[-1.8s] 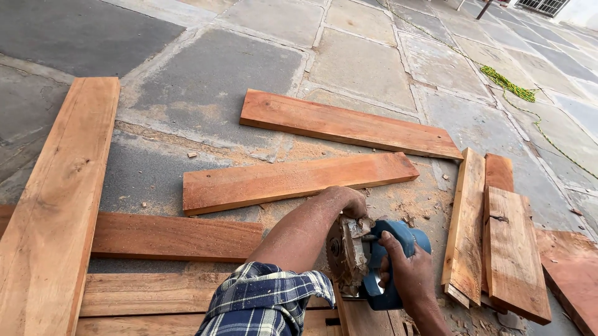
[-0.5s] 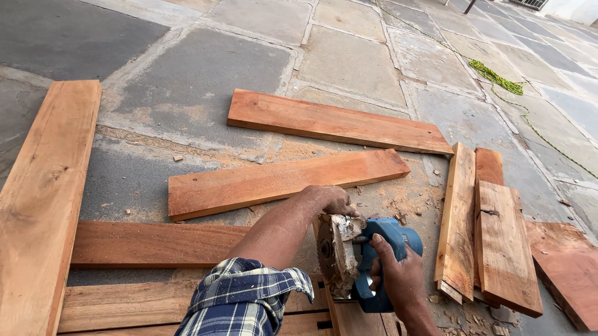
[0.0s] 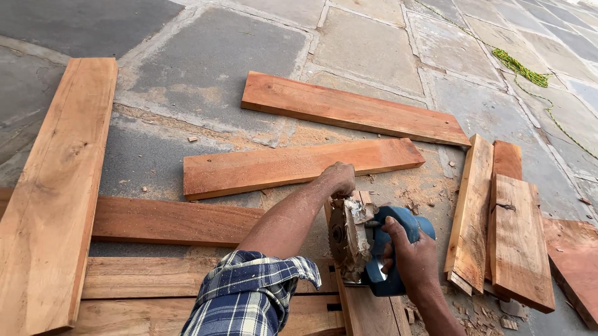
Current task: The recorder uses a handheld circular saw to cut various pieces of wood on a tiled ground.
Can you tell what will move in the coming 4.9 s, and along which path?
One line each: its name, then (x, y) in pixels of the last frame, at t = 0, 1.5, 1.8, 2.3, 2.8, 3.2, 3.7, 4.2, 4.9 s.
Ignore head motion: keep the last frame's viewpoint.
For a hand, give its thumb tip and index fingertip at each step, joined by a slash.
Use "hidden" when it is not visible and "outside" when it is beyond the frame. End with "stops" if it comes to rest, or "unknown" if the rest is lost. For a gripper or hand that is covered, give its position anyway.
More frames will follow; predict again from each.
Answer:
blue handheld circular saw: (376, 246) (530, 335) outside outside outside outside outside outside outside
short light wooden plank: (366, 301) (374, 312) (398, 293) (396, 258) (387, 251) (392, 266) stops
left hand: (349, 194)/(345, 190) (363, 326)/(330, 300) (378, 293)/(352, 268) (373, 256)/(342, 242) (366, 250)/(341, 237) (363, 264)/(342, 243) (362, 267)/(341, 247) stops
right hand: (389, 223)/(384, 234) (592, 330)/(556, 321) outside outside outside outside outside outside outside

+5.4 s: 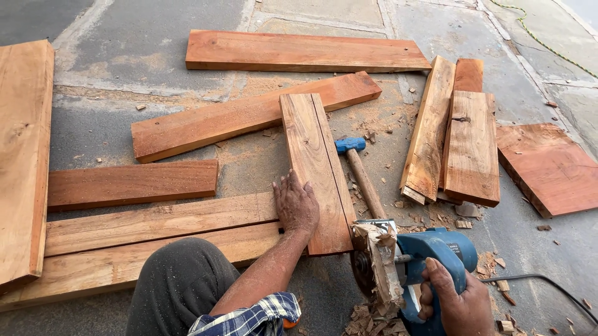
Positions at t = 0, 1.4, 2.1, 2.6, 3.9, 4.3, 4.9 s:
blue handheld circular saw: (411, 275) (398, 248) (390, 230) (382, 212) (361, 159) (354, 143) (345, 121)
short light wooden plank: (318, 173) (314, 170) (314, 169) (312, 171) (313, 172) (311, 165) (308, 159)
right hand: (433, 257)/(427, 279) (418, 227)/(415, 248) (406, 205)/(404, 225) (398, 189)/(395, 208) (376, 132)/(375, 150) (368, 115)/(368, 132) (358, 93)/(359, 110)

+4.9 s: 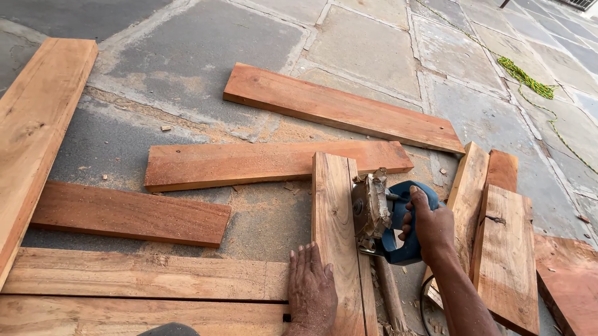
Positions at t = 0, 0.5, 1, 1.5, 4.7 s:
blue handheld circular saw: (391, 217) (385, 191) (379, 173) (374, 146) outside
short light wooden plank: (338, 246) (338, 239) (337, 234) (338, 230) (270, 236)
left hand: (328, 264)/(309, 243) (328, 262)/(308, 243) (329, 265)/(309, 242) (331, 269)/(311, 246) (285, 282)/(253, 239)
right hand: (412, 190)/(409, 207) (406, 167)/(403, 184) (402, 149)/(398, 165) (395, 126)/(392, 142) (333, 320)/(332, 321)

